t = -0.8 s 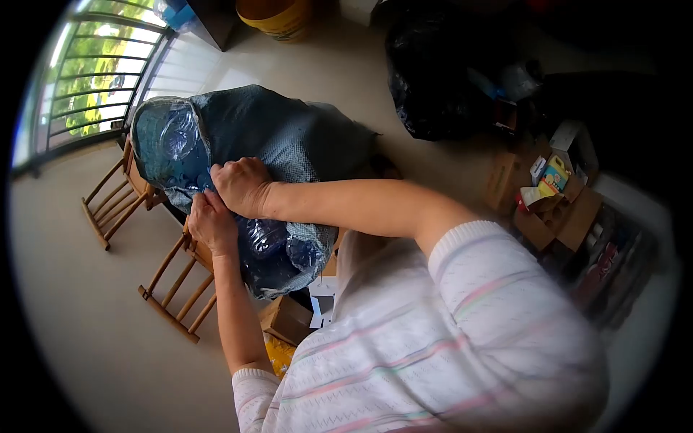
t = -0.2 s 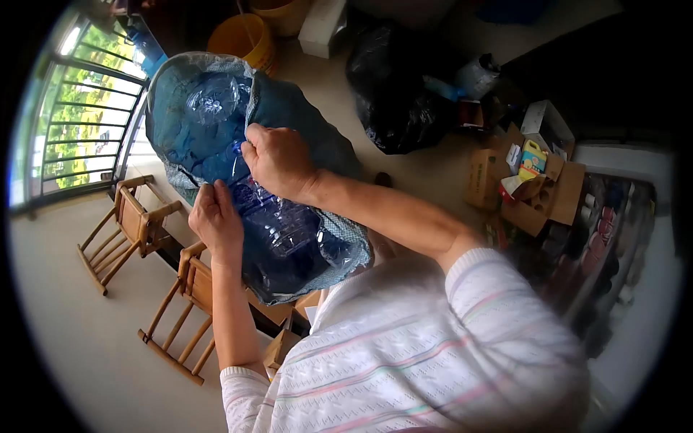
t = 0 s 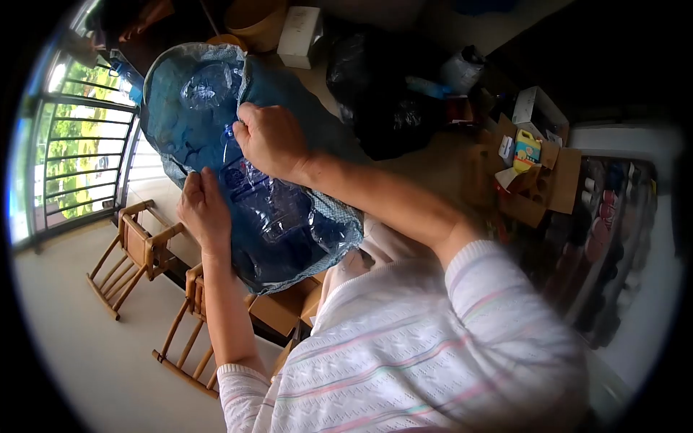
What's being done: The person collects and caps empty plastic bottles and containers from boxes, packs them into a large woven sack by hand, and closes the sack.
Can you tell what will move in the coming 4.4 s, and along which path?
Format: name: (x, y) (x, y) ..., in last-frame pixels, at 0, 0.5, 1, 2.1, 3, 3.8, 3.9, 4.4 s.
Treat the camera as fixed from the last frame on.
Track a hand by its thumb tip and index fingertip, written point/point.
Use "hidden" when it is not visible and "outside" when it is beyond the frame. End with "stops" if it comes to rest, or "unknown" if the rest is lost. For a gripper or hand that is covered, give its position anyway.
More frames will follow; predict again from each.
large blue-green woven sack of plastic bottles: (251, 162) (274, 119) (281, 137) (252, 243) (249, 280) (263, 266) (275, 262) (266, 271)
left hand: (206, 167)/(206, 192) (233, 115)/(225, 134) (227, 141)/(228, 159) (196, 330)/(206, 337) (193, 338)/(201, 344) (271, 356)/(273, 337) (283, 350)/(283, 333) (268, 361)/(269, 351)
right hand: (236, 124)/(247, 127) (312, 74)/(318, 71) (364, 213)/(374, 167) (331, 261)/(315, 239) (399, 258)/(390, 241) (480, 207)/(474, 199) (492, 204)/(486, 198) (431, 220)/(423, 213)

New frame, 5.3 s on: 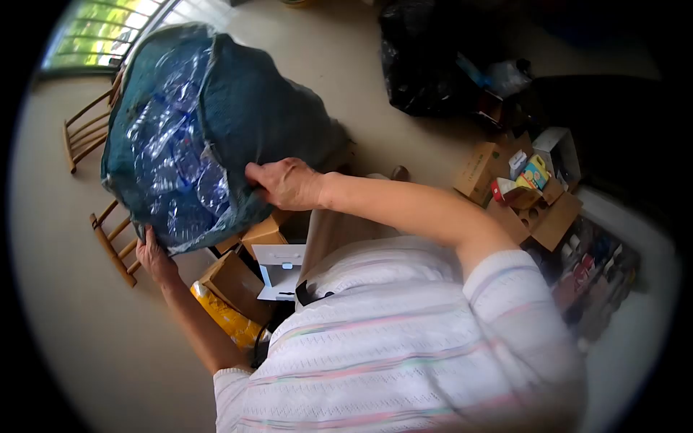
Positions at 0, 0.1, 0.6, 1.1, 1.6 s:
large blue-green woven sack of plastic bottles: (214, 130) (224, 131) (239, 134) (277, 127) (277, 127)
left hand: (146, 227)/(150, 221) (149, 221)/(153, 216) (145, 228)/(144, 226) (241, 218)/(233, 220) (348, 138)/(336, 138)
right hand: (257, 193)/(253, 182) (264, 195)/(256, 182) (464, 166)/(458, 158) (506, 251)/(503, 248) (500, 255)/(496, 252)

